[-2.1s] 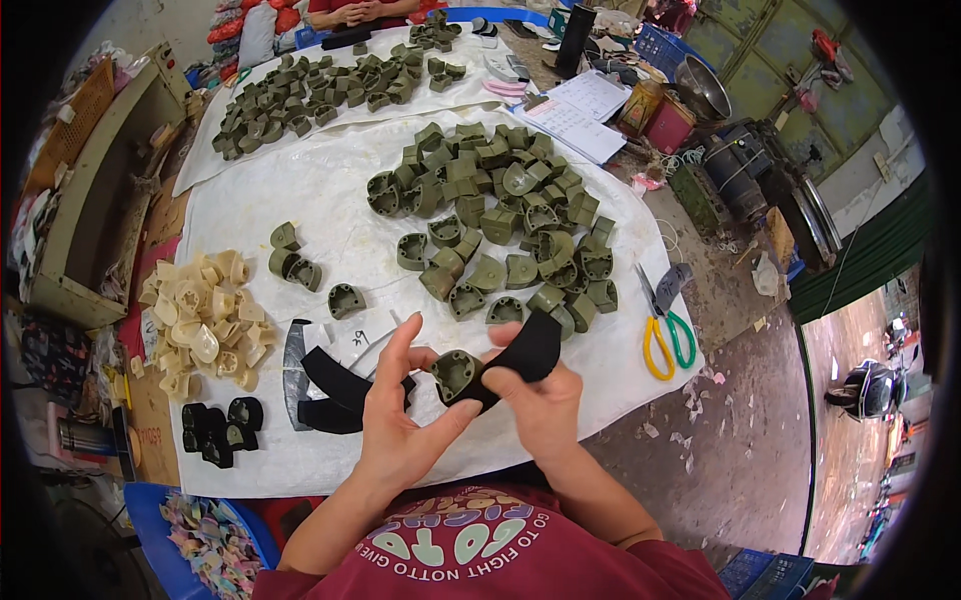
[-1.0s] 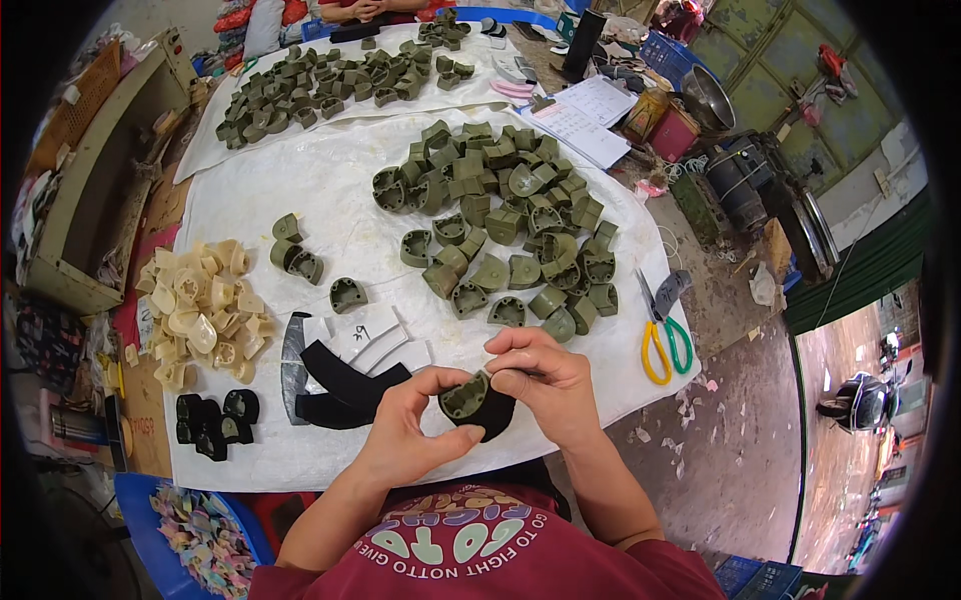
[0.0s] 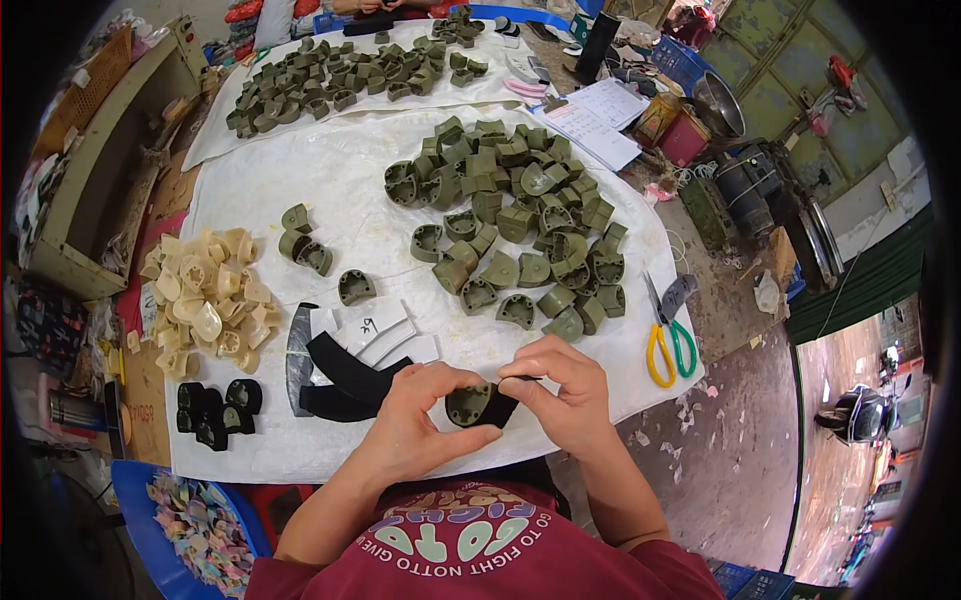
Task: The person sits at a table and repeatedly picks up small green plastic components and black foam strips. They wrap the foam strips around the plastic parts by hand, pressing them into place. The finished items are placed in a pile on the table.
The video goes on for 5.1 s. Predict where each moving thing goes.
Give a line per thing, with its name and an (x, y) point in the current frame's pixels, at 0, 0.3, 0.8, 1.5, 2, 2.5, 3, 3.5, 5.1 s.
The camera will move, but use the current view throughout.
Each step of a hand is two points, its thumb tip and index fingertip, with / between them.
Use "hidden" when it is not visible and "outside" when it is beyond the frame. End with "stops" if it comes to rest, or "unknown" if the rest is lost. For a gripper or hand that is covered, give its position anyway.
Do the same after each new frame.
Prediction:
green plastic heel piece: (471, 405) (473, 408) (481, 386) (474, 384) (474, 372) (479, 395) (476, 366) (463, 359) (459, 366)
black foam strip: (499, 408) (501, 410) (482, 376) (474, 375) (475, 369) (479, 395) (468, 365) (454, 375) (448, 374)
left hand: (489, 432)/(478, 390) (492, 441)/(485, 396) (492, 424)/(482, 357) (470, 409)/(482, 351) (473, 412)/(472, 345) (456, 405)/(461, 352) (427, 359)/(459, 332) (474, 382)/(455, 315) (451, 407)/(400, 304)
right hand: (507, 384)/(507, 371) (501, 387)/(498, 378) (503, 396)/(500, 379) (479, 410)/(486, 394) (483, 398)/(497, 390) (477, 406)/(467, 362) (494, 359)/(487, 337) (474, 349)/(457, 328) (463, 393)/(456, 330)

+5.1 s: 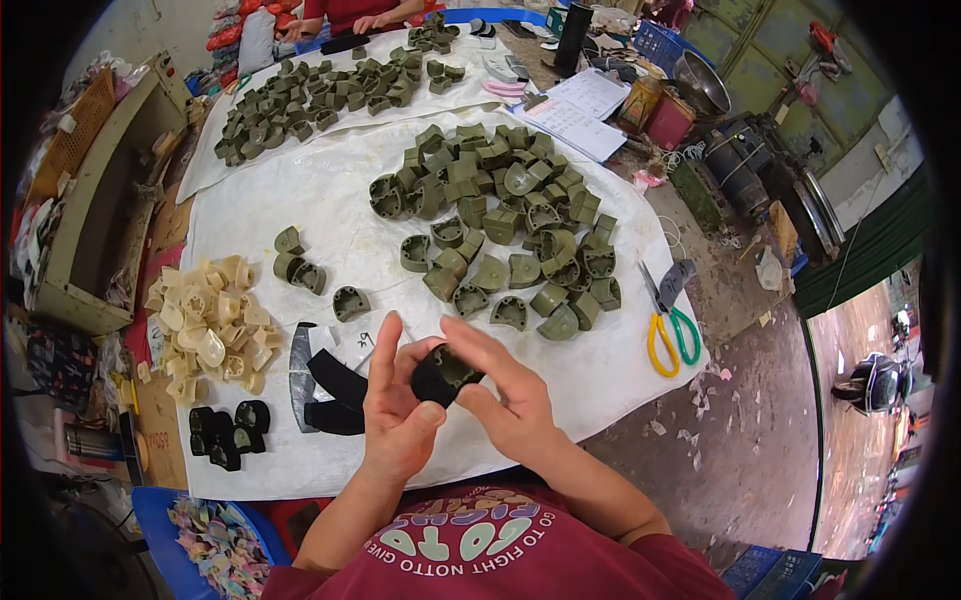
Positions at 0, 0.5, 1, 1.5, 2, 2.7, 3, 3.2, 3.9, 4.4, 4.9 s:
green plastic heel piece: (444, 374) (463, 424) (453, 366) (454, 379) (457, 397) (424, 373) (403, 391) (371, 413) (226, 414) stops
black foam strip: (434, 382) (453, 424) (438, 370) (455, 400) (456, 408) (428, 386) (407, 396) (374, 418) (226, 414) stops
left hand: (445, 413)/(390, 317) (422, 422)/(433, 324) (473, 400)/(430, 329) (417, 400)/(423, 311) (430, 393)/(418, 317) (404, 358)/(405, 310) (396, 367)/(417, 357) (354, 400)/(363, 388) (218, 591)/(233, 579) (263, 581)/(287, 573) (210, 576)/(225, 571)
right hand: (455, 400)/(444, 338) (465, 392)/(436, 393) (470, 344)/(454, 326) (431, 424)/(428, 329) (428, 424)/(416, 363) (443, 373)/(425, 340) (421, 381)/(403, 356) (387, 401)/(368, 379) (380, 380)/(379, 370) (348, 390)/(336, 358) (365, 374)/(354, 336)

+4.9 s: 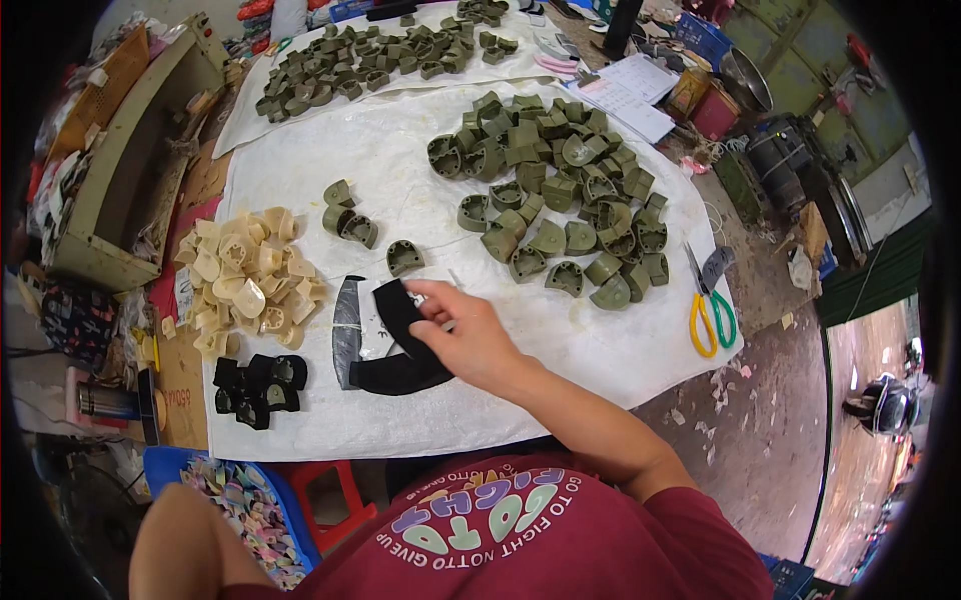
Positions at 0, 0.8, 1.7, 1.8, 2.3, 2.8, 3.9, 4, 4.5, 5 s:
black foam strip: (408, 325) (497, 303) (479, 356) (493, 341) (666, 340) (705, 353) (566, 326) (570, 321) (574, 337) (534, 328)
green plastic heel piece: hidden hidden hidden hidden hidden hidden (528, 309) (525, 309) (483, 301) (499, 302)
black foam strip: hidden hidden (475, 375) (467, 361) (413, 350) (405, 332) stops
left hand: (237, 542)/(258, 535) (493, 327)/(490, 304) (458, 334)/(465, 339) (434, 335)/(439, 340) (357, 347)/(346, 339) (617, 240)/(620, 216) (509, 288)/(531, 277) (506, 288)/(528, 272) (485, 319)/(470, 261) (481, 305)/(476, 264)
right hand: (419, 330)/(410, 291) (502, 313)/(501, 314) (496, 346)/(495, 348) (517, 346)/(515, 348) (701, 368)/(684, 317) (737, 343)/(719, 335) (547, 325)/(558, 285) (549, 324)/(558, 286) (576, 321)/(571, 282) (544, 319)/(537, 257)

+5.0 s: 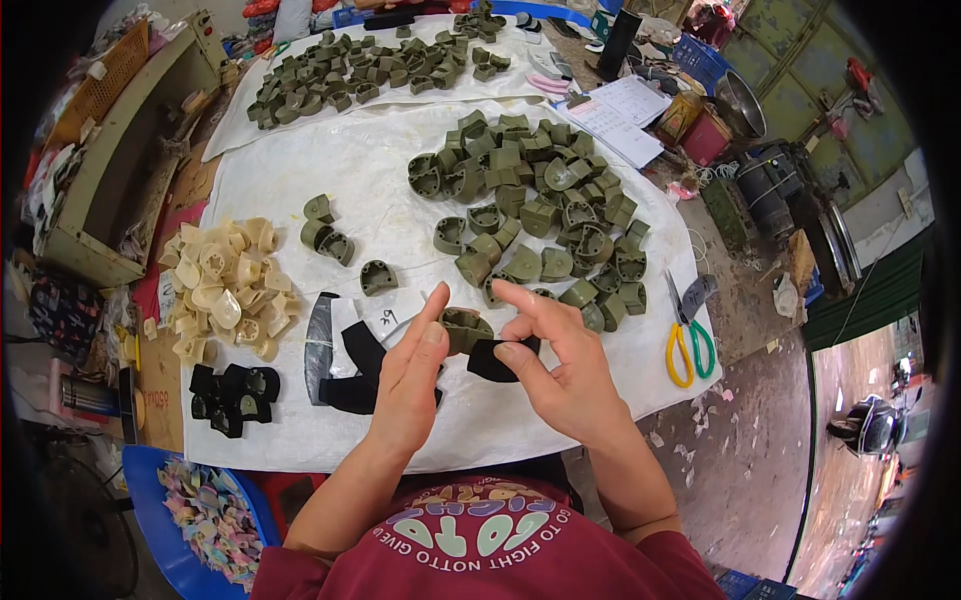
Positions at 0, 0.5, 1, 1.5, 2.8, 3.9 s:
black foam strip: (497, 360) (499, 357) (496, 341) (552, 339) (564, 346) (536, 384)
green plastic heel piece: (464, 330) (466, 334) (454, 329) (495, 363) (504, 351) (505, 381)
left hand: (444, 334)/(444, 290) (466, 365)/(445, 285) (471, 351)/(407, 268) (506, 389)/(431, 293) (506, 392)/(476, 314) (521, 416)/(509, 350)
right hand: (507, 351)/(502, 289) (511, 347)/(518, 273) (516, 357)/(537, 298) (544, 354)/(522, 337) (530, 367)/(535, 336) (531, 371)/(535, 364)

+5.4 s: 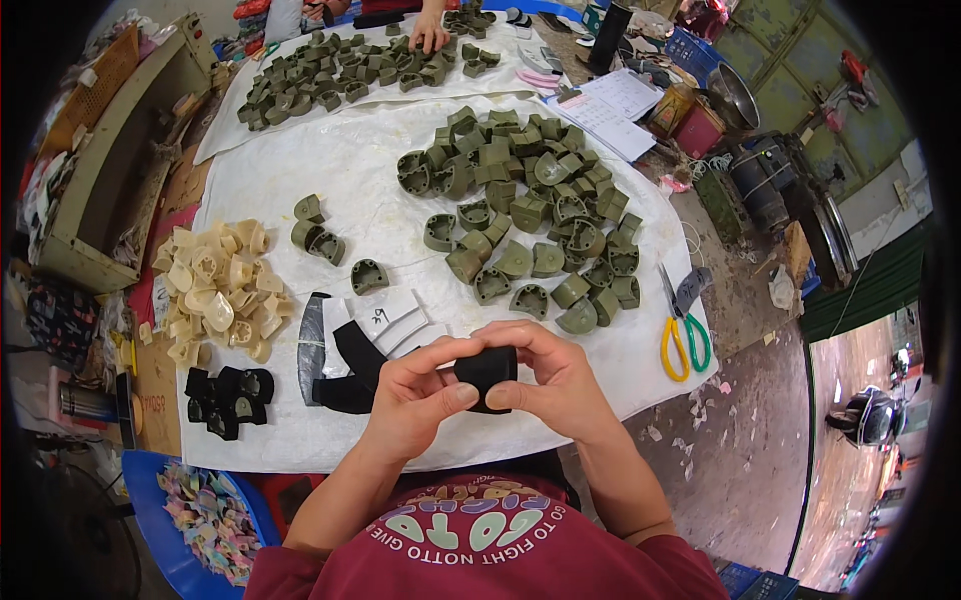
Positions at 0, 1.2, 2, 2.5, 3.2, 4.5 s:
black foam strip: (486, 376) (488, 361) (468, 363) (448, 347) (456, 348) (430, 333)
green plastic heel piece: (486, 376) (503, 354) (480, 359) (456, 345) (468, 336) (434, 334)
left hand: (471, 397)/(476, 344) (501, 387)/(491, 315) (485, 396)/(448, 304) (460, 374)/(425, 295) (481, 380)/(448, 306) (414, 345)/(392, 259)
right hand: (491, 390)/(489, 353) (532, 312)/(483, 317) (493, 342)/(464, 325) (473, 355)/(464, 306) (487, 320)/(469, 301) (449, 307)/(412, 296)

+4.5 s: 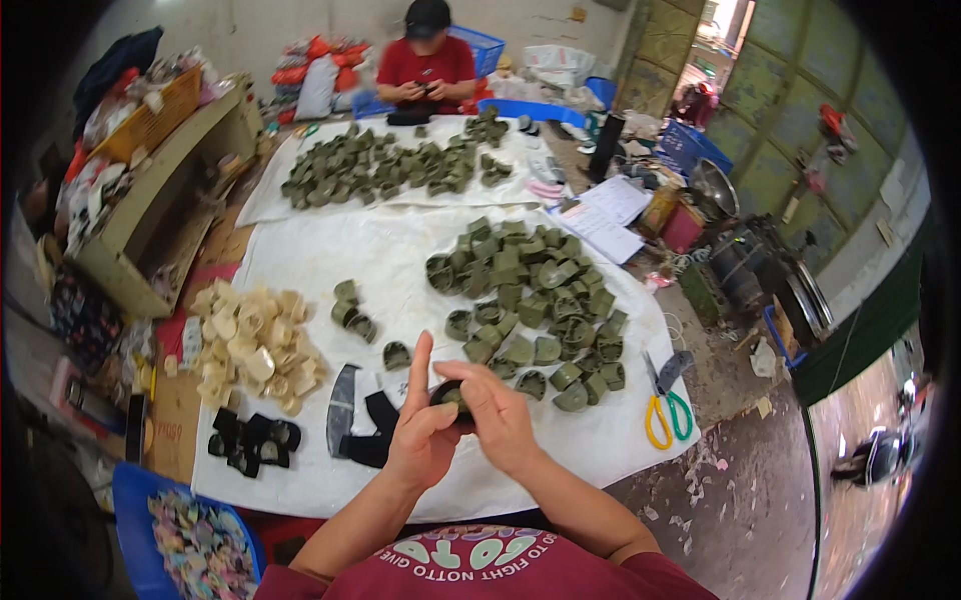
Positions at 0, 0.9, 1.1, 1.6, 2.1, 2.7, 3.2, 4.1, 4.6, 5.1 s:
black foam strip: (449, 402) (270, 414) (253, 414) stops
green plastic heel piece: (452, 403) (270, 414) (253, 414) stops
black foam strip: (384, 417) (384, 417) (384, 417) (386, 440) (429, 403) (458, 432) (527, 446) (587, 426) (587, 410) (545, 439)
black foam strip: hidden hidden hidden hidden hidden (456, 449) (403, 444) (420, 437) stops
green plastic heel piece: (459, 324) (459, 324) (459, 324) (459, 324) (459, 324) (459, 324) (459, 324) (458, 324) (437, 317) (457, 394)
left hand: (440, 407)/(421, 341) (310, 415)/(281, 385) (344, 418)/(321, 391) (367, 431)/(359, 415) (426, 415)/(423, 400) (450, 424)/(450, 415) (363, 446)/(360, 443) (463, 336)/(451, 312) (416, 321)/(430, 293) (432, 384)/(473, 334)
right hand: (467, 380)/(436, 371) (431, 430)/(429, 405) (405, 432)/(401, 398) (405, 425)/(399, 388) (446, 410)/(452, 407) (463, 419)/(462, 422) (586, 455)/(548, 422) (592, 415)/(593, 380) (595, 405)/(594, 394) (552, 430)/(548, 404)

